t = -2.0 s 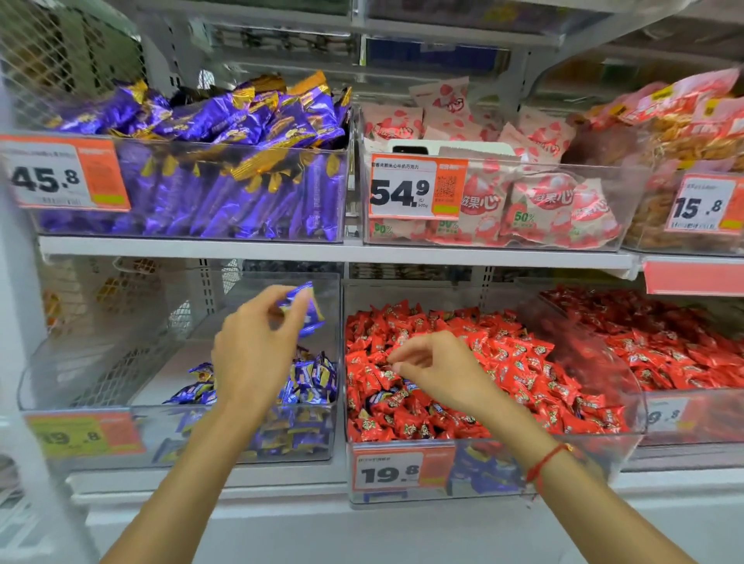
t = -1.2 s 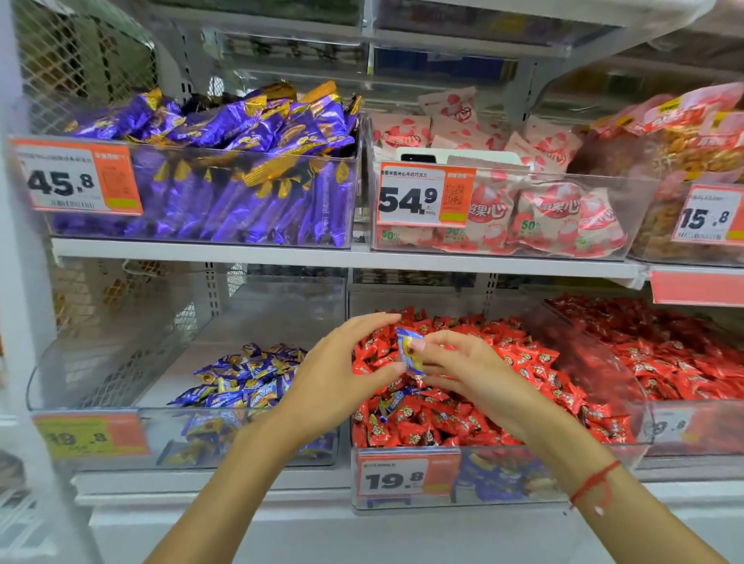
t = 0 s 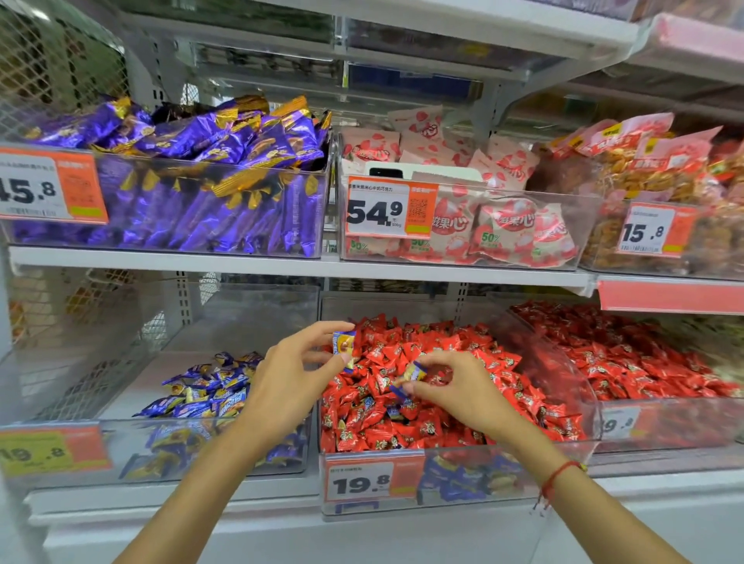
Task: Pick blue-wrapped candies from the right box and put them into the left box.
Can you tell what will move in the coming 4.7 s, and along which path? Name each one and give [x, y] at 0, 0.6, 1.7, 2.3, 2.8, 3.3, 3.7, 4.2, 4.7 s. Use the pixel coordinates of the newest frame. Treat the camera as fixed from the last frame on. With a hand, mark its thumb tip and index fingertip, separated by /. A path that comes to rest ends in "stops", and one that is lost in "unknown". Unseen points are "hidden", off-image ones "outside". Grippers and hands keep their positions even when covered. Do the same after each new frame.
blue-wrapped candy: [410, 376] [369, 340] hidden hidden hidden hidden hidden hidden hidden
blue-wrapped candy: hidden hidden [411, 365] [357, 336] [349, 338] [356, 340] [329, 328] [343, 335] [235, 338]
blue-wrapped candy: hidden hidden hidden hidden [408, 392] [378, 327] [349, 320] [359, 325] [253, 332]
blue-wrapped candy: hidden hidden hidden hidden hidden hidden hidden [403, 345] [297, 329]
left hand: [352, 351]/[357, 320] [367, 336]/[376, 326] [351, 349]/[359, 338] [352, 343]/[357, 327] [344, 341]/[347, 322] [373, 333]/[385, 325] [346, 322]/[350, 315] [355, 330]/[356, 319] [260, 332]/[252, 324]
right hand: [402, 384]/[409, 374] [369, 350]/[365, 343] [408, 371]/[395, 360] [402, 412]/[389, 389] [406, 386]/[401, 384] [382, 334]/[378, 327] [396, 410]/[384, 383] [393, 350]/[398, 339] [295, 335]/[300, 328]

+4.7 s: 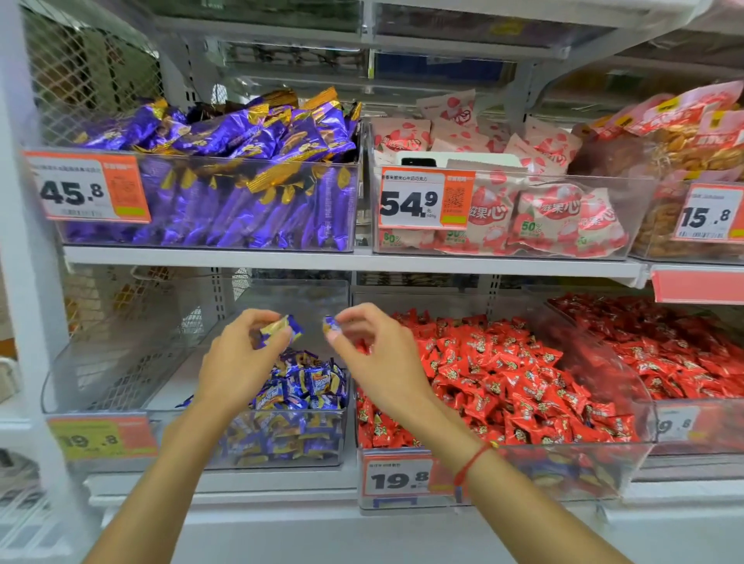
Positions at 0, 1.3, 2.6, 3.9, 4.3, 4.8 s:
left hand: [295, 326]/[286, 318] [513, 417]/[509, 402] [438, 387]/[436, 361] [433, 362]/[445, 342] [429, 380]/[424, 380] [425, 313]/[439, 311]
right hand: [330, 329]/[334, 322] [608, 391]/[577, 374] [467, 430]/[441, 383] [442, 369]/[430, 339] [493, 393]/[480, 388] [433, 323]/[423, 315]

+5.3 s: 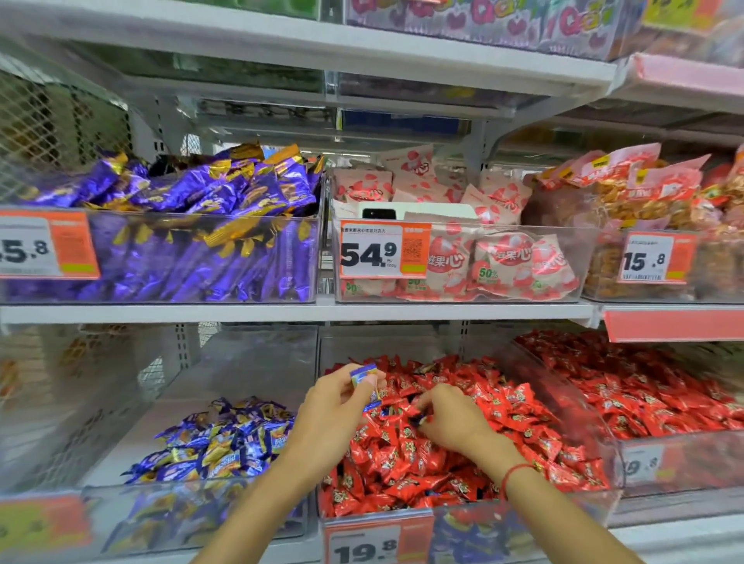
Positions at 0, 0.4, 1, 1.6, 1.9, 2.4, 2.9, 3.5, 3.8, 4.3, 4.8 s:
blue-wrapped candy: [367, 385] [381, 389] [369, 376] [375, 386] [380, 392] [357, 372] hidden hidden hidden hidden hidden
blue-wrapped candy: hidden [442, 412] [387, 367] [387, 382] [391, 389] hidden hidden hidden hidden hidden hidden
blue-wrapped candy: hidden hidden hidden hidden [428, 389] [385, 365] hidden hidden hidden hidden hidden
blue-wrapped candy: hidden hidden hidden hidden hidden hidden hidden [444, 417] [442, 412] [421, 380] [325, 352]
left hand: [374, 373]/[388, 371] [386, 378]/[403, 384] [384, 374]/[392, 368] [389, 387]/[392, 355] [389, 391]/[400, 377] [379, 367]/[387, 360] [298, 403]/[284, 386] [388, 440]/[379, 446] [410, 451]/[411, 443] [395, 385]/[399, 372] [338, 346]/[316, 379]
right hand: [423, 419]/[411, 414] [430, 414]/[440, 415] [401, 370]/[388, 371] [426, 384]/[422, 371] [420, 385]/[416, 378] [387, 374]/[379, 368] [411, 403]/[397, 399] [489, 432]/[450, 451] [442, 416]/[438, 410] [424, 381]/[413, 369] [337, 422]/[336, 394]

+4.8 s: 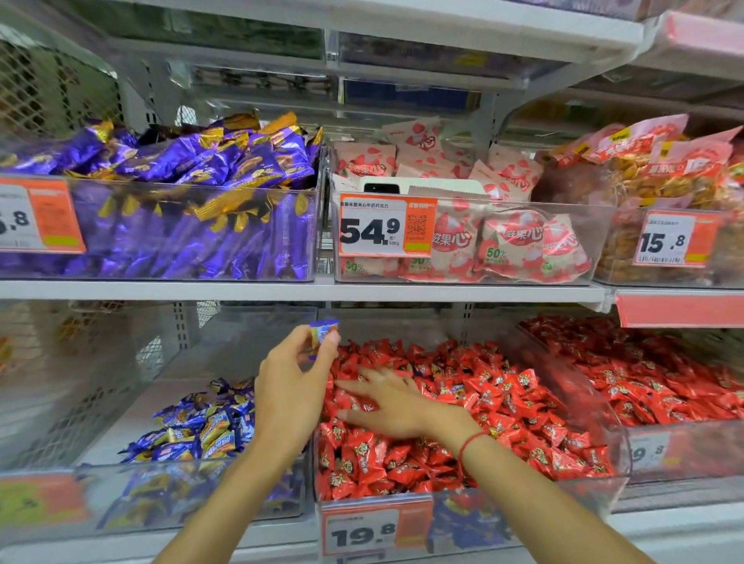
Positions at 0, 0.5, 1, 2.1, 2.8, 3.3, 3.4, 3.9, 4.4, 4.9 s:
blue-wrapped candy: [323, 333] [327, 352] [324, 350] [326, 359] hidden hidden hidden hidden hidden hidden
blue-wrapped candy: hidden hidden hidden hidden [397, 387] [349, 348] [317, 349] hidden hidden hidden
blue-wrapped candy: hidden hidden hidden hidden hidden hidden hidden [406, 407] [418, 370] [374, 349]
left hand: [336, 326]/[314, 361] [339, 348]/[318, 375] [342, 342]/[329, 360] [338, 354]/[321, 344] [307, 357]/[312, 344] [351, 346]/[356, 336] [319, 345]/[325, 338] [334, 377]/[325, 347] [349, 368]/[353, 350] [388, 365]/[382, 336]
right hand: [335, 405]/[336, 377] [465, 401]/[437, 395] [384, 403]/[394, 377] [413, 357]/[406, 356] [397, 394]/[407, 410] [387, 369]/[385, 364] [400, 371]/[394, 372] [417, 412]/[413, 400] [423, 362]/[418, 366] [385, 351]/[375, 347]

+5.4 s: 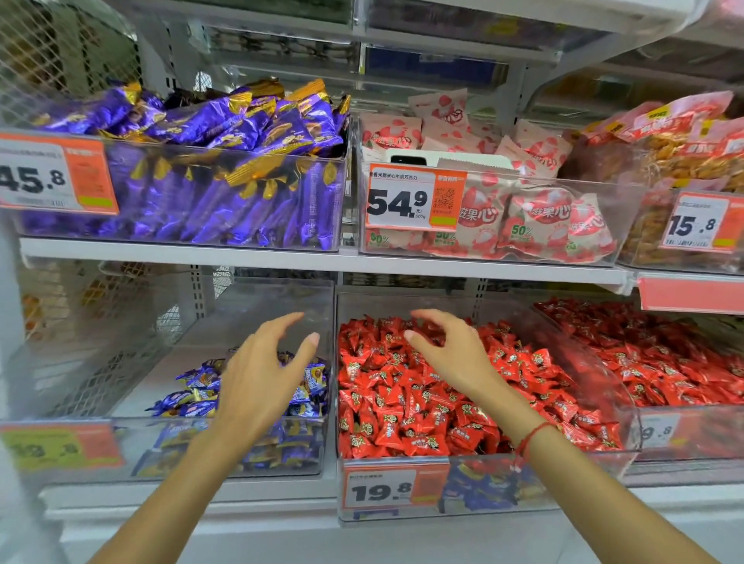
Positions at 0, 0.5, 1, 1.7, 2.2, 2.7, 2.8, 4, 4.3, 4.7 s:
blue-wrapped candy: hidden hidden hidden hidden [364, 413] [364, 413] [361, 406] [323, 328] [299, 355] [313, 369]
blue-wrapped candy: hidden hidden hidden hidden hidden hidden hidden hidden [370, 380] [378, 354]
left hand: [318, 336]/[304, 310] [345, 372]/[348, 333] [344, 370]/[350, 335] [345, 363]/[350, 333] [340, 352]/[350, 337] [340, 349]/[347, 334] [340, 350]/[347, 335] [328, 325]/[332, 307] [307, 358]/[307, 339] [315, 370]/[336, 340]
right hand: [407, 330]/[405, 312] [381, 438]/[352, 402] [410, 377]/[394, 345] [359, 389]/[345, 370] [433, 366]/[418, 353] [362, 429]/[349, 411] [375, 420]/[375, 411] [372, 365]/[365, 365] [380, 380]/[367, 365] [382, 349]/[379, 339]

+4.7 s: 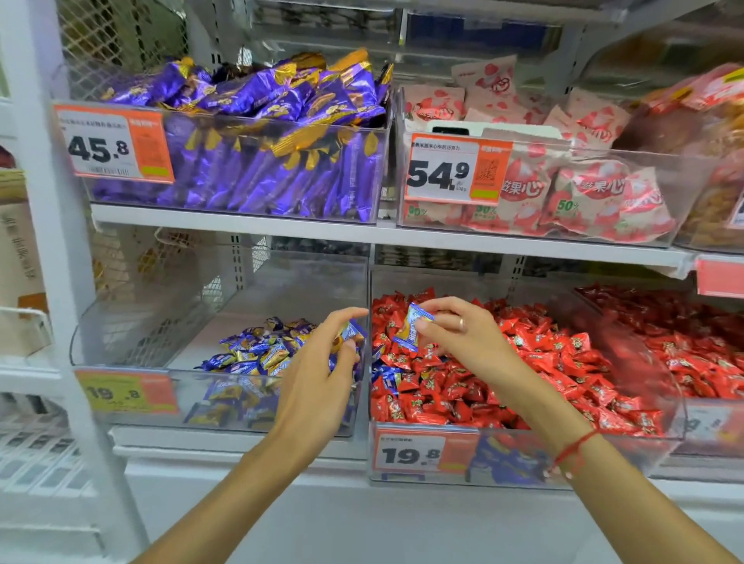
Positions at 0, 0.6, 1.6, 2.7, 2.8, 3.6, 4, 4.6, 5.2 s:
blue-wrapped candy: [351, 334] [313, 338] [350, 330] hidden hidden hidden hidden hidden hidden
blue-wrapped candy: [412, 327] [328, 327] [367, 328] hidden hidden hidden hidden hidden hidden
blue-wrapped candy: [388, 376] [387, 371] [398, 338] [330, 302] hidden hidden hidden hidden hidden
blue-wrapped candy: hidden hidden hidden hidden hidden [408, 335] [331, 316] hidden hidden
blue-wrapped candy: hidden hidden hidden hidden hidden hidden [386, 378] [389, 375] [426, 334]
left hand: [351, 338]/[372, 310] [335, 322]/[313, 294] [369, 331]/[367, 303] [323, 307]/[329, 298] [309, 322]/[306, 298] [393, 350]/[389, 312] [341, 320]/[350, 301] [321, 348]/[327, 331] [338, 353]/[344, 327]
right hand: [416, 322]/[413, 312] [389, 379]/[381, 367] [400, 332]/[395, 323] [391, 312]/[387, 302] [396, 333]/[388, 324] [413, 331]/[403, 332] [391, 329]/[381, 324] [390, 375]/[384, 367] [417, 330]/[406, 325]

